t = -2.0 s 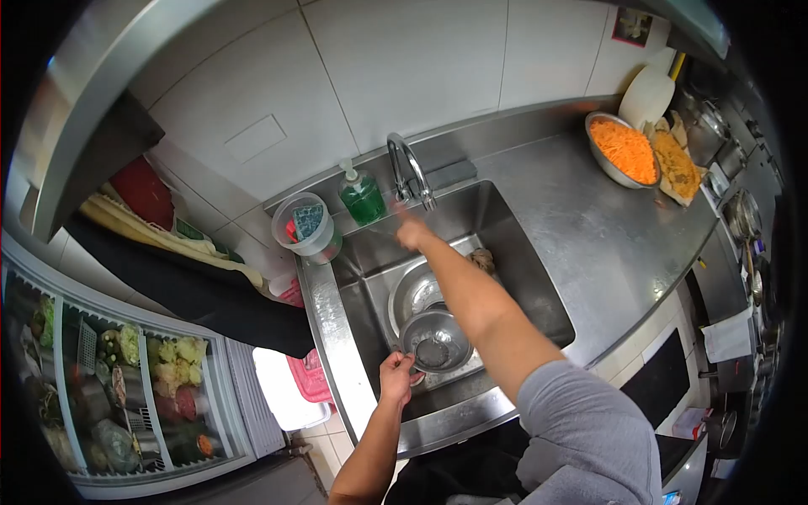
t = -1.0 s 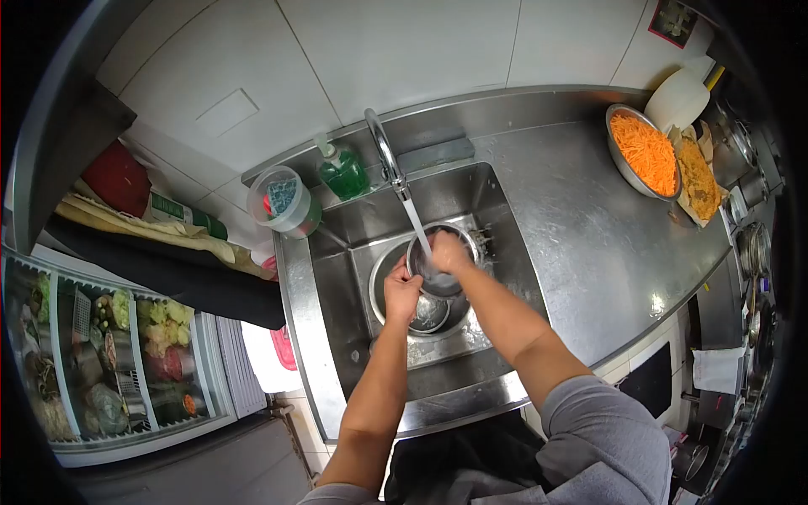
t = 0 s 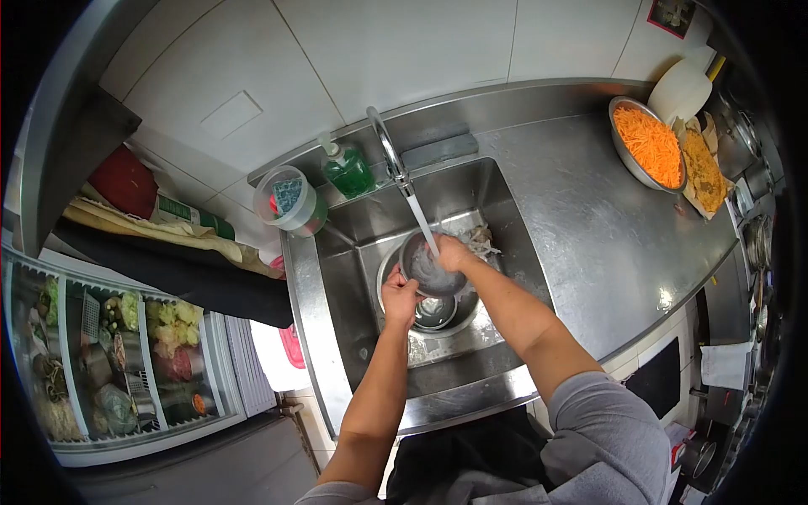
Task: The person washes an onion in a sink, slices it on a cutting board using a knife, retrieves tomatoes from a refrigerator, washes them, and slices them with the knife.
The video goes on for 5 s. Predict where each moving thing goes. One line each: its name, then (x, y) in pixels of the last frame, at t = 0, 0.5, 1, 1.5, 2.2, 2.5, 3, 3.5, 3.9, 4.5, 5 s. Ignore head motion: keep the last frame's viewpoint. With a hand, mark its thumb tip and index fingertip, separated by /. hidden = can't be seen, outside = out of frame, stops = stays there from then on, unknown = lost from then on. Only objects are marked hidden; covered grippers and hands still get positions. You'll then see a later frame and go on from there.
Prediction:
small steel bowl: (432, 264) (449, 244) (554, 262) (529, 447) (489, 442) outside outside outside stops
left hand: (415, 279)/(411, 285) (458, 214)/(454, 212) (377, 185)/(379, 187) (450, 282)/(457, 266) (484, 440)/(494, 426) outside outside outside outside outside outside
right hand: (423, 263)/(423, 253) (455, 242)/(455, 223) (574, 283)/(577, 266) (526, 460)/(539, 443) outside outside outside outside outside outside outside

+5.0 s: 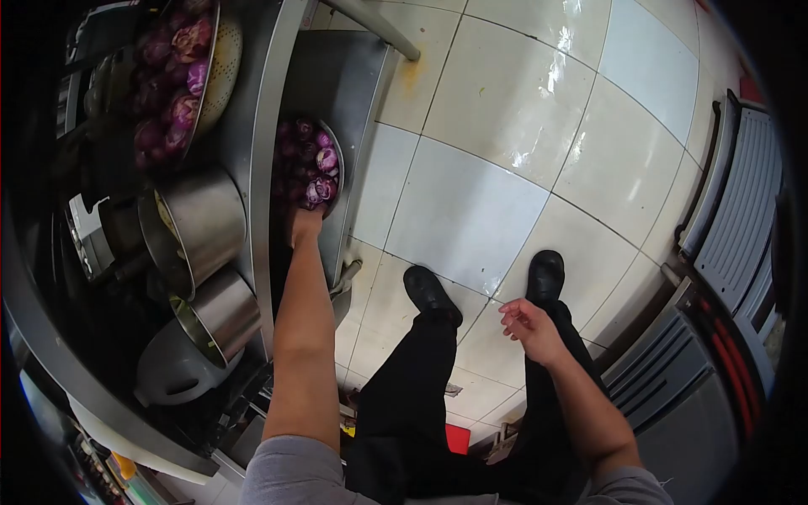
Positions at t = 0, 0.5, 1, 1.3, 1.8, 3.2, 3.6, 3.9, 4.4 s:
red onion: hidden hidden hidden (321, 157) (322, 287) hidden outside outside hidden
left hand: (326, 205)/(301, 207) (312, 197)/(287, 188) (331, 160)/(326, 152) (328, 159)/(312, 140) (343, 304)/(308, 264) unknown
right hand: (509, 321)/(503, 312) (507, 324)/(508, 316) (500, 322)/(500, 316) (503, 316)/(503, 308) (517, 345)/(515, 333) (231, 494)/(229, 485) (210, 466)/(210, 461) (204, 460)/(204, 456) (226, 493)/(227, 490)

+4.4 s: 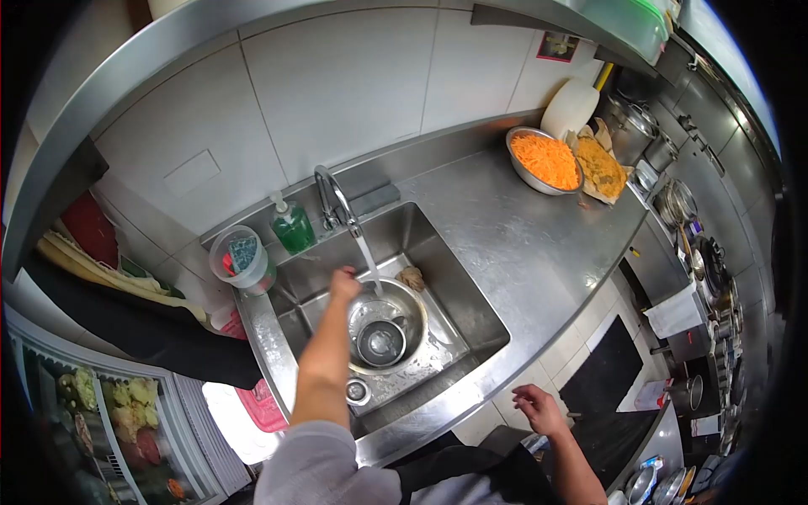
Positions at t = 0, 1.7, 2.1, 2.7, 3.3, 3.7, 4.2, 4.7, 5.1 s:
red onion: hidden hidden hidden (546, 500) outside stops

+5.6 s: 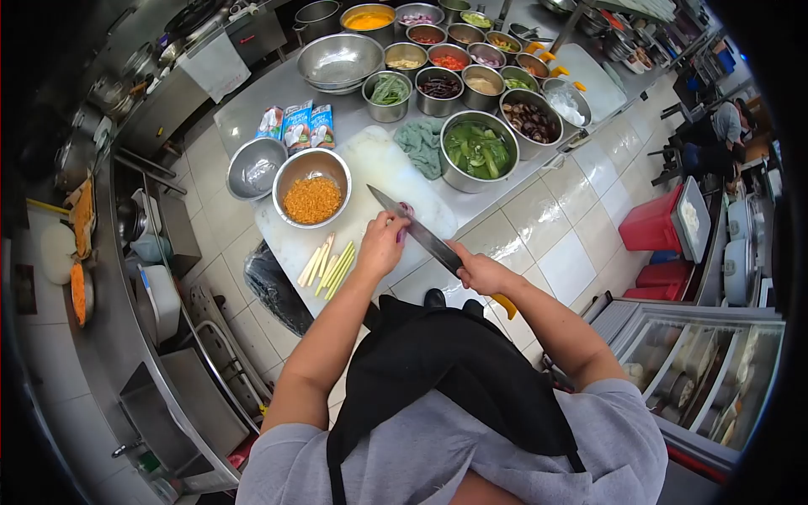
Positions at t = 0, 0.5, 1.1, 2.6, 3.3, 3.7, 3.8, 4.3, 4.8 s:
yellow-handled knife: (439, 250) (435, 257) (425, 255) (437, 268) (409, 249) (404, 247) (404, 245) (417, 245) (448, 235)
left hand: (403, 242)/(404, 223) (399, 250)/(402, 240) (397, 252)/(399, 242) (398, 254)/(397, 243) (393, 253)/(395, 248) (394, 251)/(396, 246) (394, 251)/(395, 245) (392, 239)/(391, 232) (409, 195)/(401, 186)
right hand: (460, 274)/(452, 249) (488, 302)/(452, 259) (474, 301)/(443, 259) (462, 292)/(443, 254) (450, 289)/(422, 246) (444, 289)/(416, 243) (445, 289)/(417, 241) (436, 274)/(426, 227) (454, 258)/(458, 213)

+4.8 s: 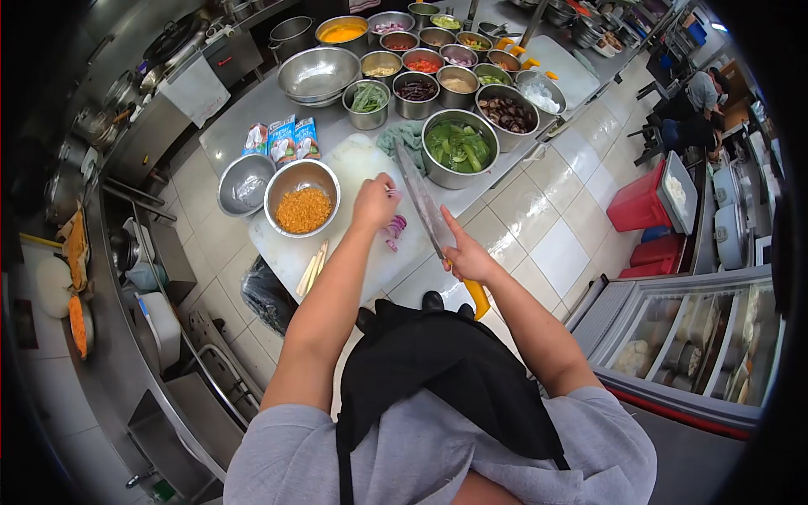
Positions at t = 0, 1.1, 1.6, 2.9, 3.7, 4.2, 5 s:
yellow-handled knife: (438, 230) (399, 233) (393, 231) (400, 244) (439, 240) (499, 275) (442, 264)
left hand: (396, 196)/(388, 188) (395, 249)/(396, 241) (392, 246)/(392, 238) (386, 248)/(386, 243) (426, 250)/(424, 223) (419, 233)/(413, 204) (406, 206)/(399, 196)
right hand: (447, 251)/(446, 208) (439, 268)/(407, 229) (434, 266)/(405, 226) (423, 266)/(403, 224) (467, 271)/(463, 236) (522, 304)/(515, 285) (456, 281)/(449, 277)

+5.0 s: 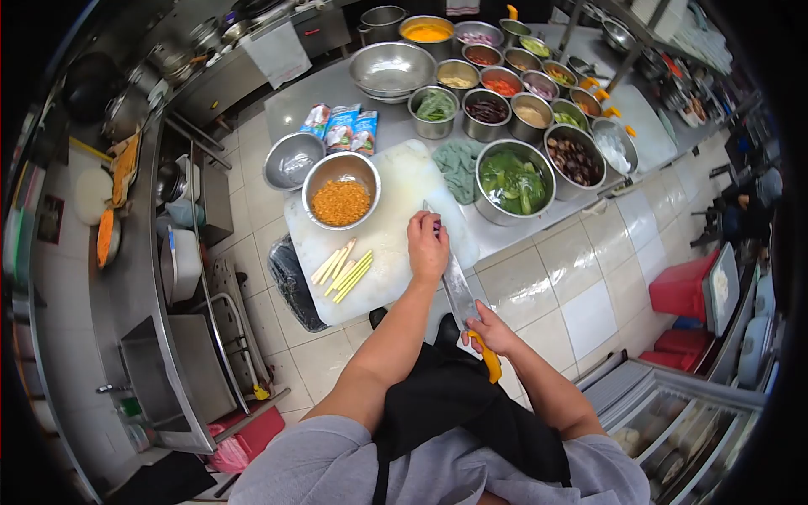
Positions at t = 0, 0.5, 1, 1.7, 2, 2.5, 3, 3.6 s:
red onion: (436, 227) (441, 224) (285, 141) (289, 170) (289, 170) (289, 170) hidden hidden
yellow-handled knife: (461, 298) (447, 298) (388, 236) (424, 203) (406, 238) hidden hidden hidden
left hand: (442, 229)/(437, 217) (439, 227)/(434, 216) (280, 135)/(279, 134) (302, 416)/(299, 415) (312, 502)/outside outside outside outside
right hand: (467, 320)/(463, 313) (449, 324)/(446, 316) (387, 247)/(387, 238) (438, 243)/(435, 208) (383, 210)/(374, 190) (238, 399)/(229, 392) (223, 453)/(219, 448) (191, 477)/(192, 477)

